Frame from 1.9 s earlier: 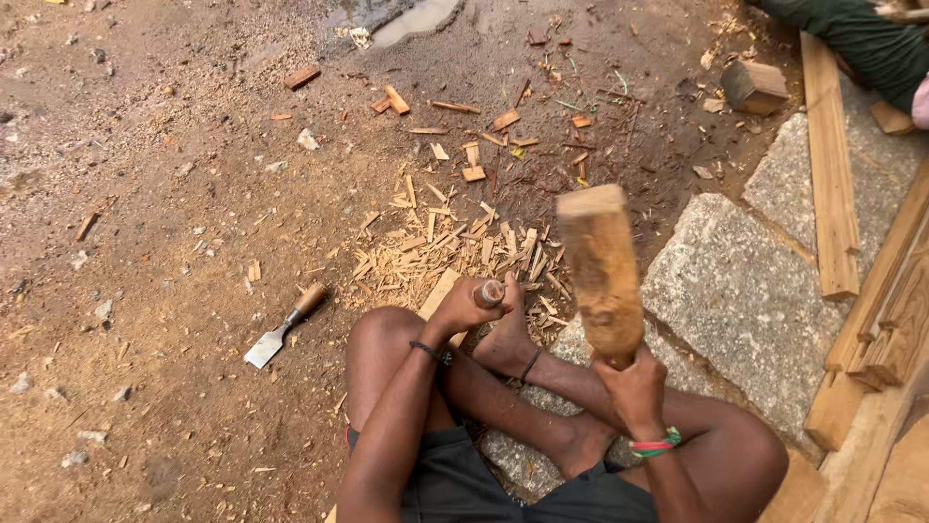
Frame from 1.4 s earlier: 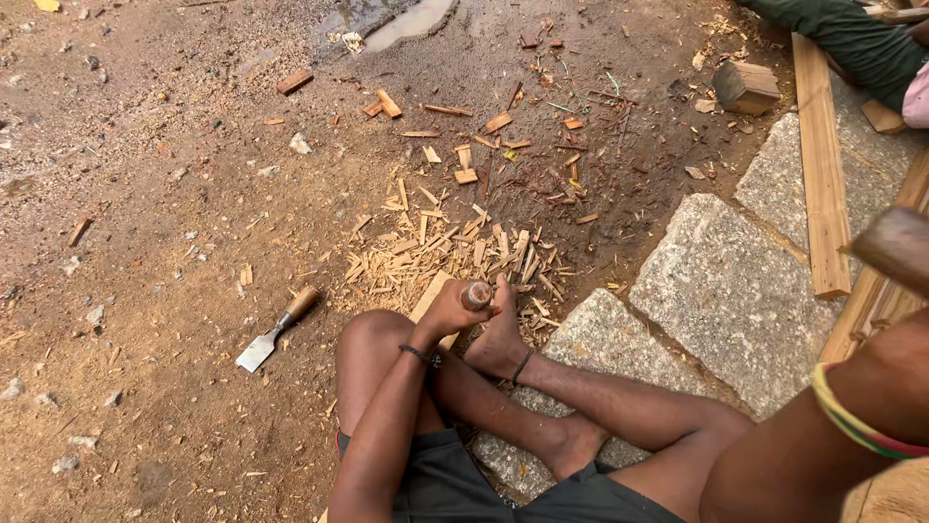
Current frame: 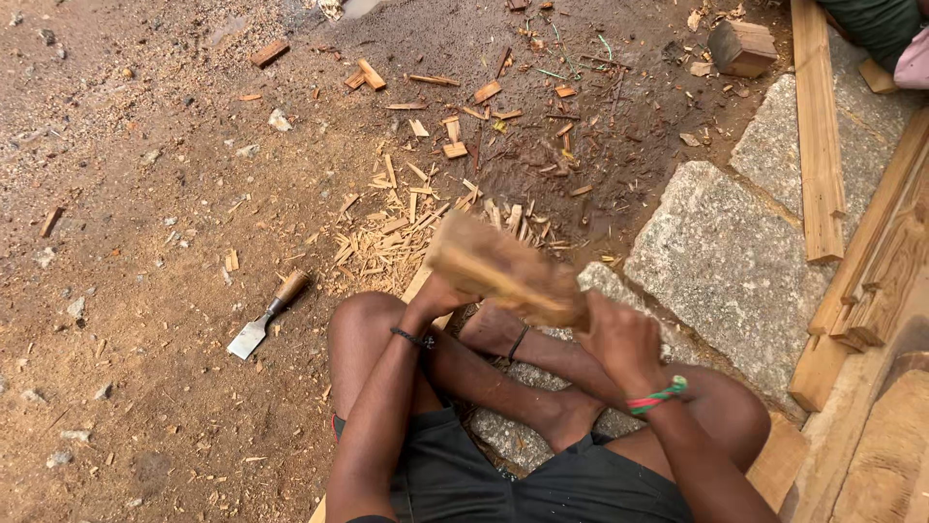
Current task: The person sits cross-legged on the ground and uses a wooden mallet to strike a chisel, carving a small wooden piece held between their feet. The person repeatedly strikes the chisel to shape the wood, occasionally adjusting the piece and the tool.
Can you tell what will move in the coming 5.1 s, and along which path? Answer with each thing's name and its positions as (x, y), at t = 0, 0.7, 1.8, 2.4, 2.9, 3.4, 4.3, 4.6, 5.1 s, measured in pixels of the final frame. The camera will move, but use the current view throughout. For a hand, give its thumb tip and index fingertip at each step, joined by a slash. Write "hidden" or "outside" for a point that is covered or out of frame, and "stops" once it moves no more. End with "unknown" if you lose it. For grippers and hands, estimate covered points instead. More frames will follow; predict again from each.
wooden mallet: (511, 276) (559, 336) (575, 341) (583, 349) (584, 356) (581, 343) (569, 347) stops
narrow chisel with green ferrule: (464, 280) (458, 283) (455, 316) (418, 266) (424, 269) (436, 246) (478, 247) (491, 262) (500, 261)
left hand: (486, 294)/(482, 277) (483, 300)/(472, 291) (481, 314)/(470, 307) (451, 257)/(438, 256) (456, 281)/(441, 264) (462, 249)/(436, 227) (504, 258)/(498, 244) (515, 271)/(508, 257) (523, 271)/(516, 260)
right hand: (585, 315)/(608, 286) (553, 399)/(560, 394) (554, 399)/(567, 398) (557, 405)/(574, 400) (554, 409)/(572, 400) (561, 401)/(579, 392) (560, 405)/(577, 401) stops

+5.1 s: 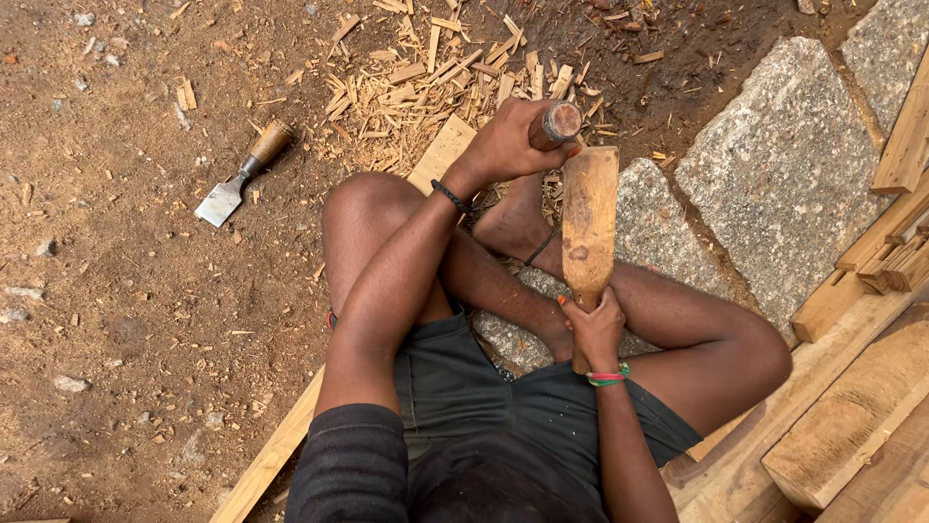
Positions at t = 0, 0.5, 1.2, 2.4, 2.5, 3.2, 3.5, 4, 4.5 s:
wooden mallet: (588, 235) (589, 235) (594, 234) (593, 229) (592, 230) (815, 172) (644, 176) (895, 346) (684, 183)
narrow chisel with green ferrule: (546, 134) (524, 78) (533, 71) (541, 101) (547, 105) (559, 125) (559, 139) stops
left hand: (574, 154)/(565, 135) (564, 100)/(548, 88) (566, 83)/(551, 55) (567, 123)/(548, 110) (570, 125)/(552, 109) (583, 153)/(579, 124) (577, 164)/(575, 137) (578, 177)/(578, 150) (569, 175)/(568, 146)
right hand: (565, 297)/(584, 293) (566, 295)/(586, 293) (569, 296)/(589, 295) (569, 294)/(589, 291) (568, 293)/(588, 290) (674, 236)/(704, 245) (630, 264)/(665, 246) (832, 292)/(885, 297) (639, 272)/(669, 260)

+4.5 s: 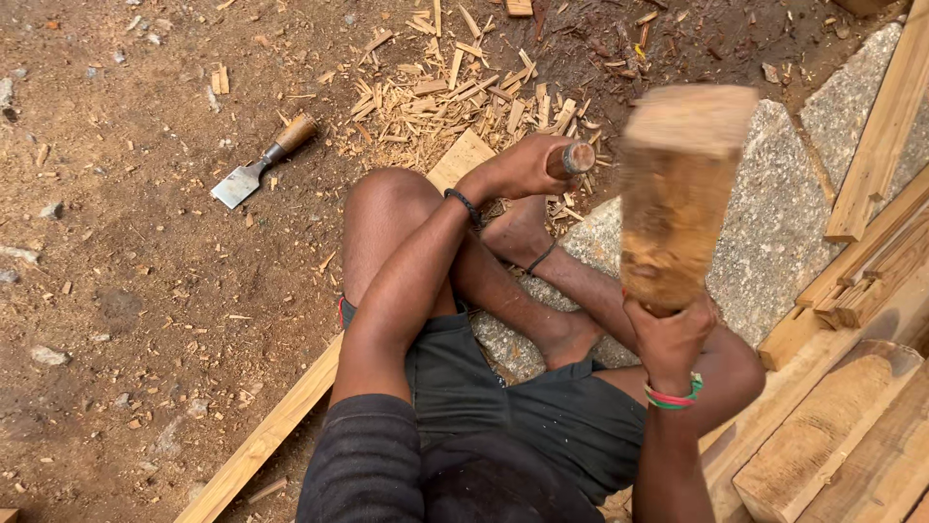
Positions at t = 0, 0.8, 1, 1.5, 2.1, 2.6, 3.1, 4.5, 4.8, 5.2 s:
wooden mallet: (678, 206) (614, 183) (629, 197) (921, 258) (644, 203) (799, 202) (641, 266) (626, 256) stops
narrow chisel with green ferrule: (560, 164) (557, 156) (556, 153) (555, 163) (558, 158) (554, 161) (509, 125) (567, 162) (567, 160) (565, 147)
left hand: (572, 193)/(573, 167) (570, 186)/(575, 152) (575, 189)/(582, 147) (571, 191)/(570, 167) (573, 188)/(578, 159) (566, 190)/(566, 165) (548, 140)/(534, 136) (579, 188)/(583, 162) (581, 184)/(589, 152) (583, 173)/(582, 148)
right hand: (633, 284)/(661, 274) (647, 255)/(677, 244) (615, 282)/(647, 257) (908, 321)/outside (615, 281)/(642, 269) (668, 254)/(693, 249) (593, 320)/(601, 320) (584, 310)/(594, 309) stops

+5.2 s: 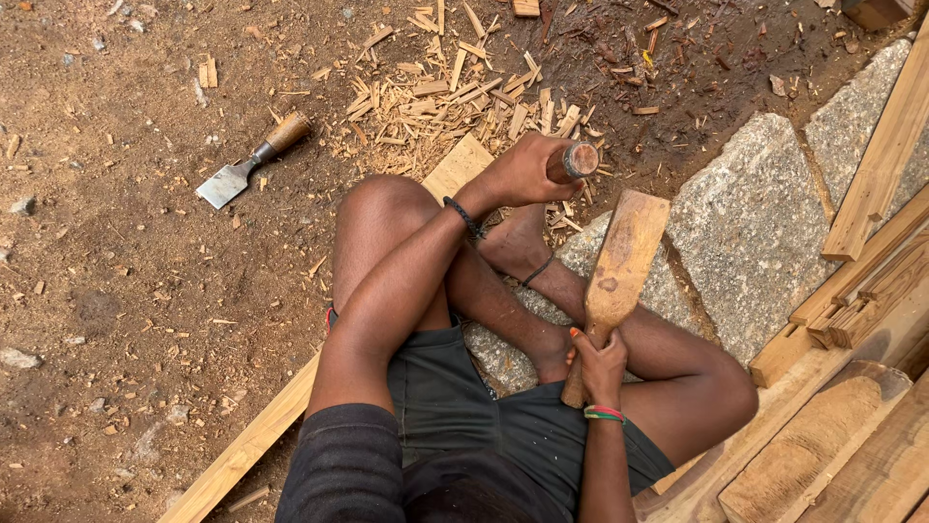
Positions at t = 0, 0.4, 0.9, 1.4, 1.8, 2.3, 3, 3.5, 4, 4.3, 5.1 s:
wooden mallet: (620, 276) (619, 276) (623, 274) (755, 250) (717, 218) (788, 260) (715, 225) (695, 222) (593, 255) (587, 256) (575, 267)
narrow chisel with green ferrule: (562, 167) (550, 141) (564, 134) (573, 144) (571, 179) (556, 195) (542, 197) (542, 188) (516, 164) (425, 112) (441, 134)
left hand: (578, 194)/(578, 168) (572, 166)/(564, 152) (590, 159)/(579, 138) (587, 174)/(581, 153) (576, 206)/(583, 162) (569, 219)/(575, 181) (556, 216)/(562, 181) (557, 211)/(558, 170) (544, 181)/(539, 152) (490, 93)/(470, 80) (427, 84)/(410, 40)
right hand: (575, 331)/(585, 329) (574, 332)/(584, 330) (576, 330)/(585, 330) (640, 320)/(653, 320) (654, 302)/(688, 300) (677, 322)/(719, 324) (628, 303)/(660, 296) (629, 310)/(664, 304) (564, 324)/(573, 323) (553, 321)/(560, 316) (549, 328)/(555, 325)

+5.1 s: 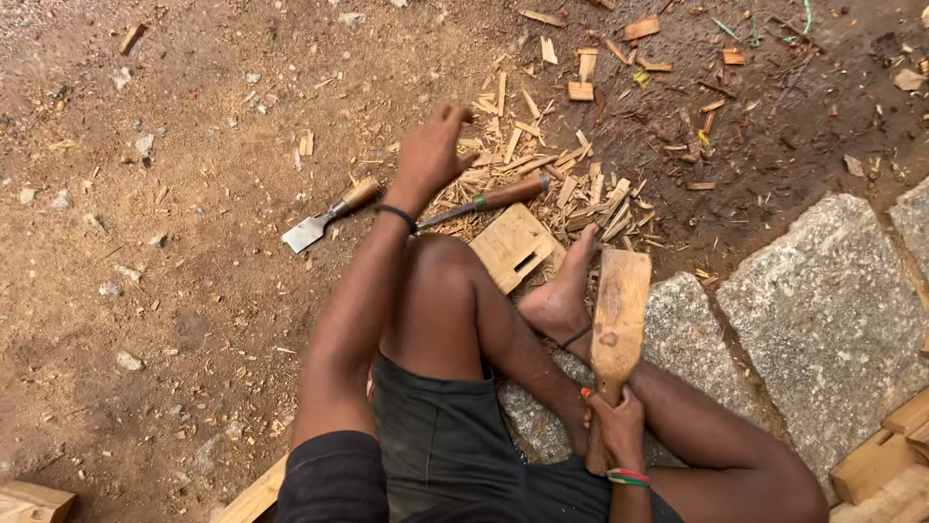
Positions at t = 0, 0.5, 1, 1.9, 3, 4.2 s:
wide flat chisel with wooden handle: (332, 214) (330, 217) (518, 189) (594, 263) (587, 266) (586, 260)
left hand: (474, 158)/(460, 122) (369, 219)/(350, 194) (533, 211)/(531, 197) (605, 285)/(608, 264) (591, 295)/(607, 262) (591, 290)/(597, 272)

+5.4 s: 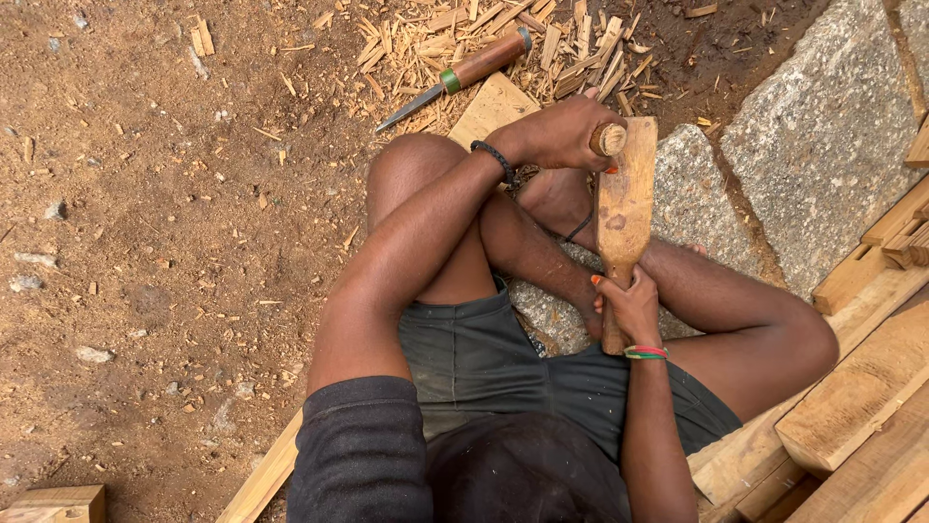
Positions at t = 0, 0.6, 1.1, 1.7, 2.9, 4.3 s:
wooden mallet: (624, 211) (656, 210) (641, 170) (638, 170) (644, 151) (735, 218)
wide flat chisel with wooden handle: (601, 142) (603, 138) hidden hidden (570, 140) (559, 125)
left hand: (612, 175)/(620, 132) (613, 171)/(616, 142) (601, 175)/(616, 124) (597, 175)/(611, 115) (581, 164)/(590, 135) (578, 149)/(569, 134)
right hand: (597, 278)/(605, 275) (605, 282)/(614, 282) (637, 263)/(676, 264) (641, 258)/(679, 251) (629, 246)/(664, 229) (630, 263)/(666, 254)

